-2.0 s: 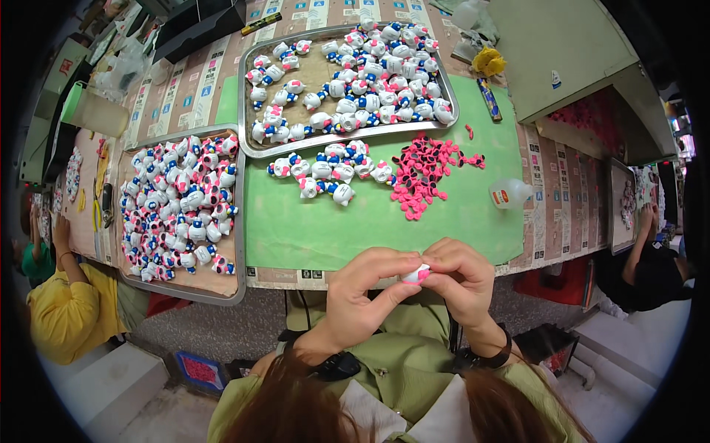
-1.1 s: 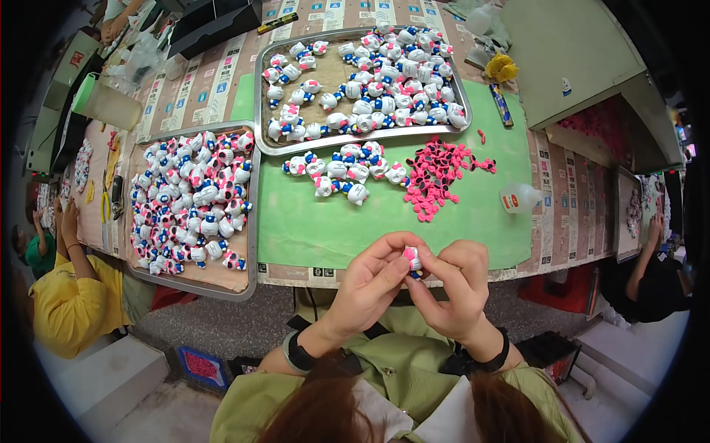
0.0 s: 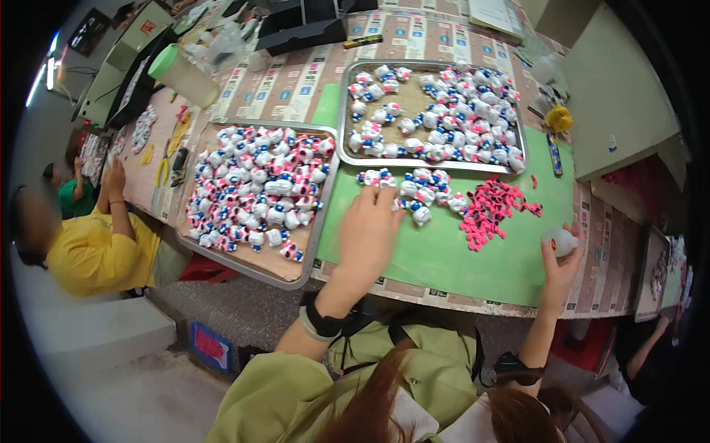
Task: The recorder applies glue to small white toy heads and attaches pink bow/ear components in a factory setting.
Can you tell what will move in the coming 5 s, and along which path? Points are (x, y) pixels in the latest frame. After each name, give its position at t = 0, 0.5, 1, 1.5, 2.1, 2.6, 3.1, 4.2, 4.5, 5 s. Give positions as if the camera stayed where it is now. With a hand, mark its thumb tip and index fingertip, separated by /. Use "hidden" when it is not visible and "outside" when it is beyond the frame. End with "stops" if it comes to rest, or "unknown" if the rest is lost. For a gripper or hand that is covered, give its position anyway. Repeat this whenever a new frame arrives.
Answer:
translucent glue bottle: (560, 240) (522, 279) (516, 303) (512, 301) (519, 300) (563, 244) (554, 240) stops
white cat figurine: (393, 203) (439, 253) (447, 260) (448, 260) (448, 262) (436, 252) (449, 260) (462, 275) (469, 282) (470, 294)
tiny pink toy sunglasses: hidden hidden hidden hidden hidden hidden (501, 231) (463, 278) (468, 290) (467, 302)
left hand: (397, 212)/(394, 194) (442, 268)/(445, 236) (448, 281)/(447, 247) (452, 279)/(452, 247) (447, 279)/(449, 250) (435, 270)/(435, 240) (447, 276)/(448, 249) (462, 289)/(466, 262) (461, 293)/(470, 266) (462, 304)/(470, 285)
right hand: (550, 243)/(574, 225) (516, 290)/(525, 255) (492, 323)/(527, 292) (490, 320)/(524, 292) (497, 315)/(529, 291) (555, 250)/(572, 244) (505, 239)/(511, 228) (480, 292)/(474, 275) (474, 292)/(480, 272) (468, 303)/(478, 286)

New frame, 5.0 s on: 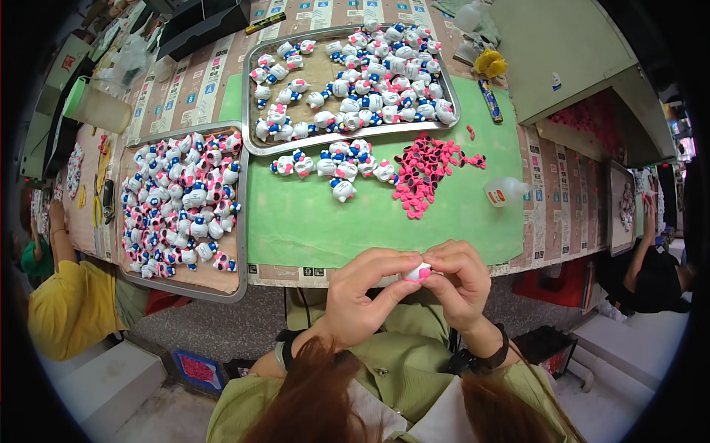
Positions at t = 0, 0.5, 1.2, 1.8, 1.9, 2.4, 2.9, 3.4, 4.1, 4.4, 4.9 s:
translucent glue bottle: (505, 192) (505, 192) (505, 192) (507, 191) (512, 203) (473, 257) (474, 272) (471, 273) (478, 268) (518, 202) (509, 190)
white cat figurine: (417, 271) (403, 257) hidden hidden hidden hidden hidden hidden hidden hidden hidden
white cat figurine: (343, 189) (343, 189) (343, 189) (344, 199) (357, 220) (385, 240) (390, 239) (387, 239) (385, 237) (365, 226) (371, 229)
tiny pink toy sunglasses: (417, 280) (410, 264) hidden hidden hidden hidden hidden hidden hidden hidden hidden
left hand: (412, 283)/(416, 261) (396, 263)/(408, 235) (185, 208)/(171, 199) (348, 206)/(347, 188) (351, 216)/(358, 202) (386, 251)/(384, 217) (393, 259)/(390, 223) (391, 259)/(389, 224) (388, 257)/(383, 222) (372, 244)/(365, 211) (375, 247)/(369, 215)
right hand: (420, 280)/(426, 260) (411, 273)/(418, 247) (473, 247)/(491, 219) (498, 198)/(511, 175) (502, 205)/(512, 180) (459, 275)/(486, 241) (449, 293)/(487, 258) (449, 291)/(485, 259) (460, 281)/(493, 254) (514, 209)/(530, 201) (428, 223)/(436, 209)

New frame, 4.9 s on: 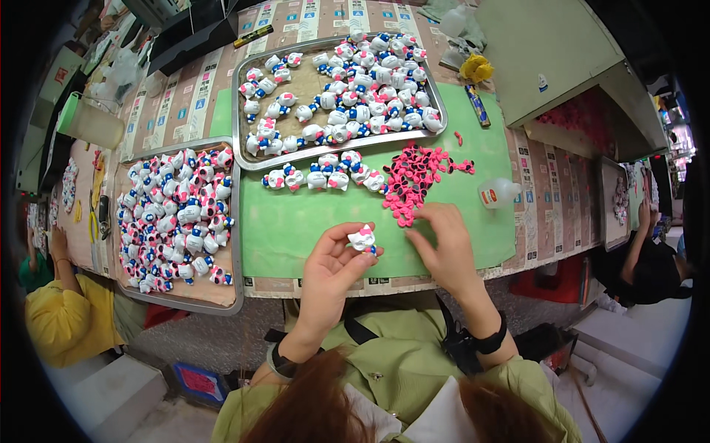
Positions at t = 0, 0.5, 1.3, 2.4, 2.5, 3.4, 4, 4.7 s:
white cat figurine: (363, 239) (403, 260) (397, 257) (404, 278) (404, 278) (389, 262) hidden hidden
white cat figurine: (375, 182) (375, 182) (375, 182) (375, 182) (375, 182) (375, 182) (375, 182) (365, 210)
white cat figurine: (316, 178) (316, 178) (316, 178) (316, 178) (316, 178) (316, 178) (316, 178) (294, 214)
tiny pink toy sunglasses: hidden (407, 231) (401, 259) (404, 285) (404, 285) (395, 263) hidden hidden
left hand: (367, 256)/(360, 226) (403, 276)/(406, 246) (397, 272)/(400, 242) (402, 288)/(402, 267) (401, 287)/(403, 266) (378, 264)/(387, 245) (299, 211)/(286, 178) (360, 220)/(364, 192)
right hand: (419, 230)/(426, 217) (415, 237)/(414, 228) (420, 267)/(416, 256) (411, 283)/(415, 270) (411, 282)/(415, 269) (393, 277)/(396, 252) (525, 219)/(554, 202) (489, 191)/(505, 170)

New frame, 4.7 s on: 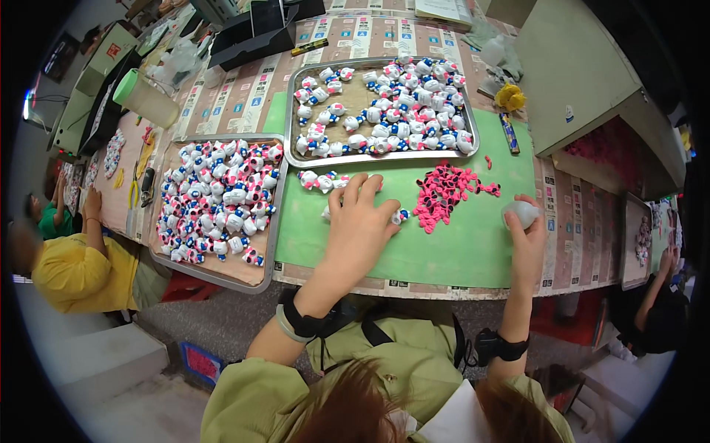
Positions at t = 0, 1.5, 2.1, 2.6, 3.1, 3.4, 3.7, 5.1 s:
translucent glue bottle: (519, 215) (460, 271) (470, 271) (468, 271) (517, 217) stops
white cat figurine: (395, 216) (400, 242) (399, 244) (397, 244) (378, 231) (386, 236) (394, 244) (420, 271)
tiny pink toy sunglasses: hidden hidden hidden hidden hidden hidden (448, 218) (422, 281)
left hand: (390, 226)/(396, 201) (403, 259)/(404, 229) (403, 261)/(405, 232) (400, 261)/(403, 233) (382, 249)/(378, 219) (389, 254)/(386, 224) (397, 260)/(397, 233) (414, 284)/(421, 261)
right hand: (511, 215)/(529, 196) (446, 295)/(483, 265) (456, 292)/(491, 267) (456, 292)/(491, 267) (516, 224)/(536, 218) (454, 232)/(463, 221) (451, 227)/(455, 217) (428, 282)/(429, 262)

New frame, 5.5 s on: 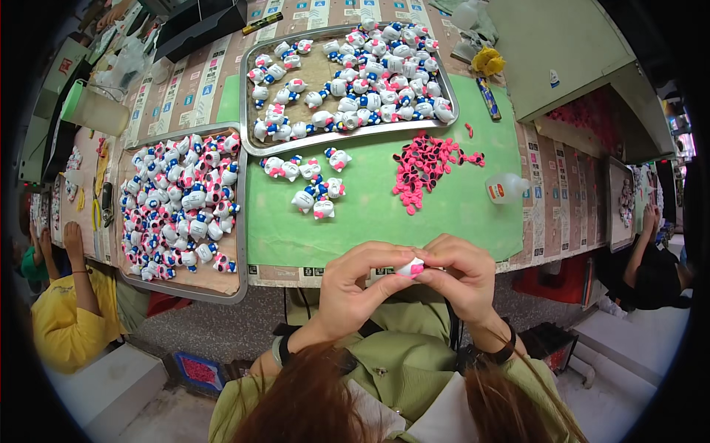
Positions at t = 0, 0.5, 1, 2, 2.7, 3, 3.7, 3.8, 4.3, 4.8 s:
translucent glue bottle: (506, 188) (506, 188) (506, 188) (506, 188) (506, 188) (506, 188) (506, 188) (506, 188) (506, 188) (513, 203)
white cat figurine: (410, 268) (401, 250) (399, 256) (399, 263) (402, 255) (399, 257) (401, 254) (394, 254) hidden hidden
white cat figurine: (303, 200) (303, 200) (303, 200) (303, 200) (303, 200) (303, 200) (303, 200) (303, 200) (303, 200) (343, 233)
tiny pink toy sunglasses: (414, 276) (404, 258) hidden hidden (405, 260) (406, 263) (404, 258) (403, 257) hidden hidden
left hand: (406, 278)/(412, 257) (394, 264)/(401, 234) (388, 255)/(402, 239) (389, 261)/(405, 245) (406, 265)/(409, 233) (406, 276)/(397, 245) (399, 267)/(397, 228) (399, 267)/(399, 233) (278, 209)/(278, 191) (328, 222)/(345, 205)
right hand: (419, 274)/(419, 258) (410, 276)/(414, 244) (406, 269)/(409, 247) (404, 275)/(408, 255) (413, 264)/(427, 238) (410, 271)/(421, 246) (407, 273)/(413, 255) (410, 273)/(420, 259) (520, 214)/(553, 201) (500, 197)/(510, 172)

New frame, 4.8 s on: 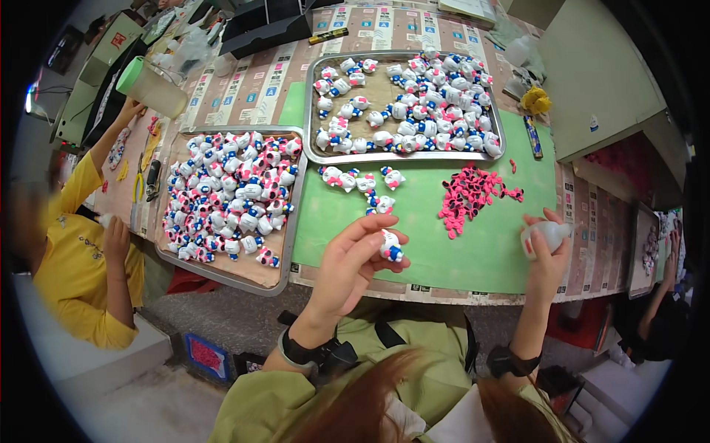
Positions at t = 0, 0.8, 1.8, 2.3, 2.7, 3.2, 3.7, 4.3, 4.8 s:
translucent glue bottle: (544, 238) (504, 290) (506, 289) (501, 290) (544, 223) stops
white cat figurine: (389, 246) (424, 248) (424, 251) (421, 251) (419, 249) (416, 248) (446, 262) (438, 260) (440, 265)
tiny pink toy sunglasses: hidden hidden hidden hidden hidden (448, 222) (452, 245) (442, 267) (440, 273)
left hand: (379, 233)/(395, 221) (425, 267)/(423, 235) stops
right hand: (532, 232)/(544, 209) (482, 304)/(519, 275) (481, 308)/(517, 278) (483, 302)/(516, 277) (540, 229)/(560, 225) (452, 235)/(455, 223) (460, 252)/(461, 243) (461, 273)/(459, 265) (455, 278)/(454, 269)

